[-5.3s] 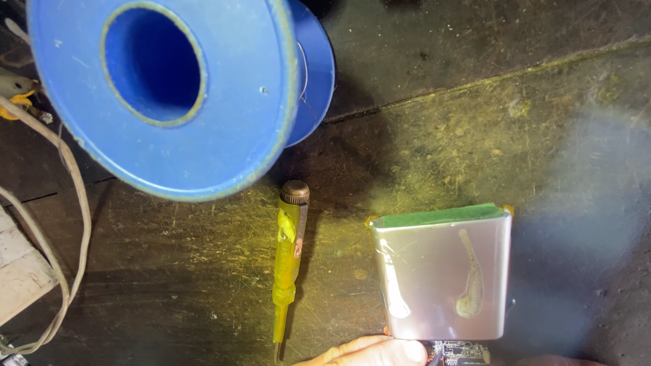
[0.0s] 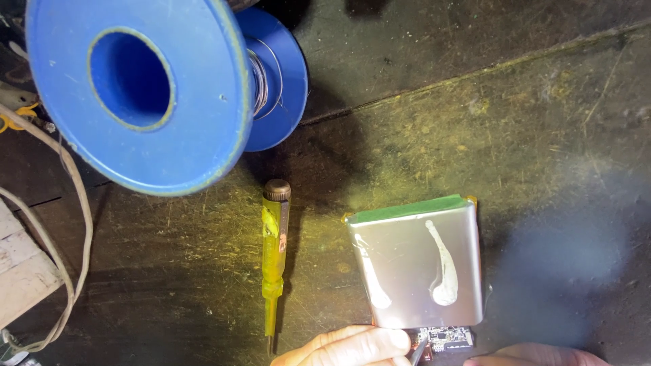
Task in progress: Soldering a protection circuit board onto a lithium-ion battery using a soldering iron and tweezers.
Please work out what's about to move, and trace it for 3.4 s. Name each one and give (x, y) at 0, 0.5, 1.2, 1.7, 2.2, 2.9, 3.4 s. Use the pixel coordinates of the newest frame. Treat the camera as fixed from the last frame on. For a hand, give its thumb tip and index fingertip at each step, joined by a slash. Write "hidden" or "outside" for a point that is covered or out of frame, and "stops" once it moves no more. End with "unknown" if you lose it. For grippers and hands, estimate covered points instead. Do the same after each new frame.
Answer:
metal tweezers: hidden (420, 345) outside outside outside outside outside
small dark blue magnifying loupe: hidden hidden (598, 311) (602, 334) stops

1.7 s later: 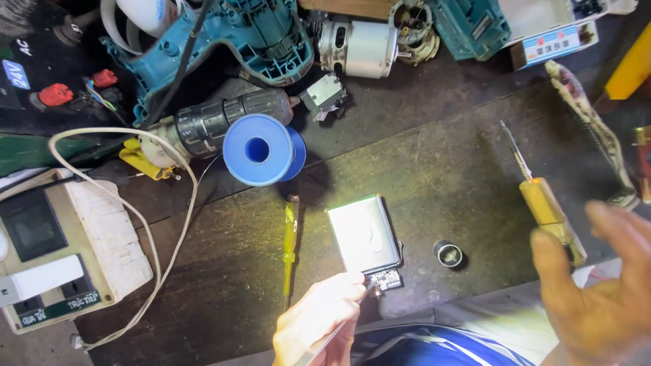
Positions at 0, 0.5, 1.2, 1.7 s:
metal tweezers: (331, 336) (321, 346) (314, 354) (315, 352)
left hand: (368, 318)/(368, 319) (360, 322)/(358, 311) (344, 335)/(348, 323) (343, 335)/(345, 318)
right hand: (541, 232)/(591, 215) (521, 209)/(562, 185) (452, 244)/(482, 226) (599, 201)/(561, 179)

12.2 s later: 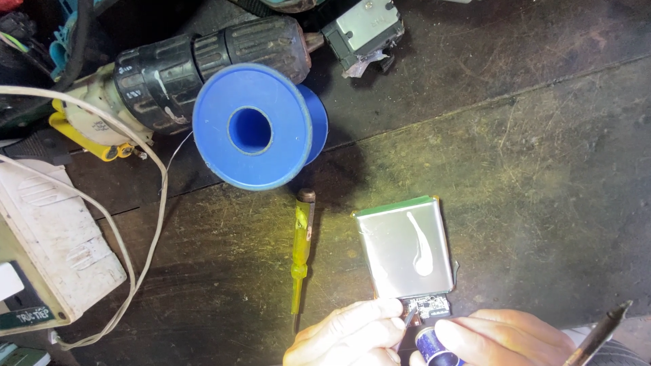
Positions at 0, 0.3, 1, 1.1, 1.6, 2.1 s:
dark pen-shaped pointed tool: (597, 337) (593, 336) (587, 332) stops
right hand: (417, 351)/(435, 331) (404, 343)/(431, 334) (402, 339)/(419, 343) (407, 339)/(420, 345) (414, 348)/(424, 333) (421, 348)/(426, 337)

